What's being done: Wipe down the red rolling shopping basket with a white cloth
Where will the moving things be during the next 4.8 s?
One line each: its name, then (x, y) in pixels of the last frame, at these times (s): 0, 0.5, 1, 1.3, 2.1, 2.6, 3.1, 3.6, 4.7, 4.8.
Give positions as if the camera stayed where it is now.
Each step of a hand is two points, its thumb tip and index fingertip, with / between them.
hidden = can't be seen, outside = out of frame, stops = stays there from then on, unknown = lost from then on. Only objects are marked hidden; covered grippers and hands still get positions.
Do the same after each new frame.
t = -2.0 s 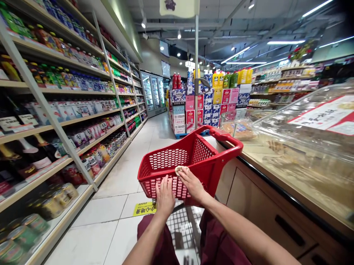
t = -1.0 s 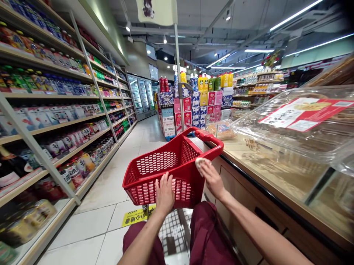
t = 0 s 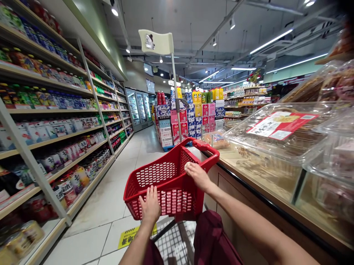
white cloth: (188, 166) (199, 162) (194, 167) (194, 167) (174, 181) (176, 179) (186, 171) (169, 183) (210, 158) (212, 157)
left hand: (152, 205)/(156, 187) (155, 209)/(158, 190) (156, 210)/(157, 191) (157, 211)/(157, 191) (157, 213)/(155, 193) (151, 215)/(149, 195) unknown
right hand: (193, 168)/(187, 166) (195, 171)/(190, 166) (200, 173)/(193, 168) (195, 174)/(189, 169) (181, 182)/(176, 178) (179, 183)/(174, 179) (183, 181)/(177, 176) (170, 189)/(165, 184) (209, 164)/(204, 161) (210, 163)/(205, 160)

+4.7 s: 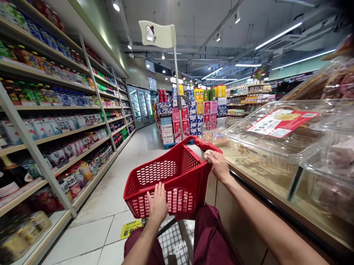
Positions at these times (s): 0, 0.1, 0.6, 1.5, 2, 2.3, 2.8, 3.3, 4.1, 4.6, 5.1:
white cloth: (207, 155) (210, 154) (184, 172) (174, 175) (176, 172) (171, 175) (167, 177) (153, 187) (157, 188) (132, 196) (133, 196)
left hand: (162, 202)/(164, 184) (162, 202)/(163, 184) (158, 205)/(158, 186) (149, 209)/(148, 191) (148, 210)/(147, 191) (145, 211)/(142, 193) (141, 213)/(140, 194) (138, 215)/(136, 197) (152, 194)/(154, 184) (132, 205)/(135, 193) (131, 206)/(134, 193)
right hand: (207, 161)/(202, 158) (208, 160)/(203, 157) (192, 171)/(186, 169) (179, 179)/(172, 175) (176, 178)/(171, 174) (171, 182)/(165, 178) (165, 183)/(161, 179) (158, 190)/(153, 185) (159, 186)/(158, 174) (164, 189)/(161, 186) (171, 184)/(169, 180)

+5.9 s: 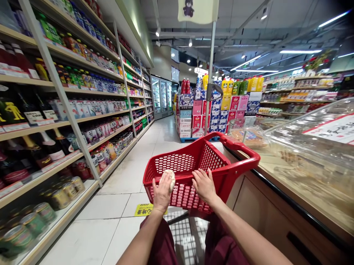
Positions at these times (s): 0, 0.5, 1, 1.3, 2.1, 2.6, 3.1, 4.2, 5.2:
white cloth: (170, 178) (164, 178) (167, 176) (171, 175) (212, 170) (197, 170) (193, 173) (171, 177) (162, 177)
left hand: (161, 188)/(166, 178) (162, 187)/(166, 177) (167, 185)/(170, 175) (174, 183)/(178, 173) (208, 174)/(213, 166) (199, 173)/(202, 165) (190, 179)/(194, 171) (165, 186)/(170, 174) (156, 189)/(162, 177)
right hand: (195, 177)/(192, 172) (199, 176)/(196, 170) (202, 176)/(198, 169) (208, 174)/(204, 167) (237, 167)/(232, 158) (241, 166)/(237, 157) (213, 172)/(209, 165) (198, 179)/(194, 173) (195, 180)/(191, 174)

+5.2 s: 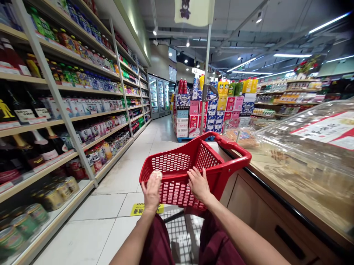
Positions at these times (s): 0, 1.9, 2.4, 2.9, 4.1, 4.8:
white cloth: (158, 176) (166, 172) (174, 172) (216, 154) (199, 154) (194, 157)
right hand: (190, 179)/(186, 172) (168, 176)/(164, 172) (176, 176)/(174, 170) (212, 159)/(209, 156) (200, 158)/(195, 154) (192, 162)/(188, 158)

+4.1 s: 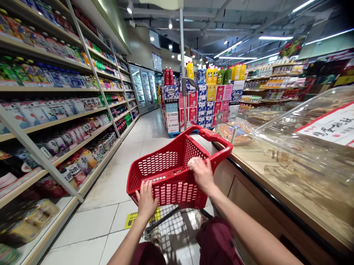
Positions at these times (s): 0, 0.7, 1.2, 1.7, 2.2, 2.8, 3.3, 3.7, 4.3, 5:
white cloth: (193, 163) (187, 167) (158, 180) (168, 177) (193, 165) (216, 155) (219, 153) (204, 161) (192, 163) (188, 170)
left hand: (152, 197)/(151, 182) (143, 201)/(140, 185) (132, 207)/(132, 188) (134, 205)/(136, 187) (156, 196)/(156, 179) (161, 196)/(162, 179) stops
right hand: (194, 169)/(188, 164) (186, 174)/(180, 169) (157, 188)/(150, 183) (168, 184)/(161, 180) (195, 172)/(188, 166) (217, 164)/(212, 157) (217, 163)/(212, 157) (207, 166)/(200, 161) (198, 167)/(192, 163) (199, 173)/(191, 169)

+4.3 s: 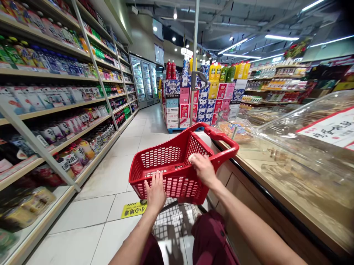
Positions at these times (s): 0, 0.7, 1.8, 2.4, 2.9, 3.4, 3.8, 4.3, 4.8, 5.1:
red rolling shopping basket: (178, 165) (178, 165) (178, 165) (178, 164) (170, 159) (176, 162) (180, 160) (178, 159) stops
white cloth: (192, 158) (188, 164) (205, 158) (196, 158) (179, 164) (186, 178) (193, 182) (184, 181) (180, 188) (177, 186)
left hand: (160, 189)/(161, 173) (161, 190)/(161, 173) (161, 191)/(161, 173) (158, 190)/(157, 174) (151, 197)/(152, 181) (158, 194)/(165, 181) (165, 191)/(169, 178) (163, 195)/(169, 179) (162, 197)/(168, 181) (161, 198)/(166, 181)
right hand: (198, 162)/(192, 158) (198, 168)/(191, 164) (202, 166)/(195, 158) (202, 163)/(194, 156) (181, 170)/(173, 165) (190, 185)/(181, 178) (193, 187)/(186, 179) (190, 187)/(182, 178) (184, 196)/(179, 191) (179, 198)/(174, 192)

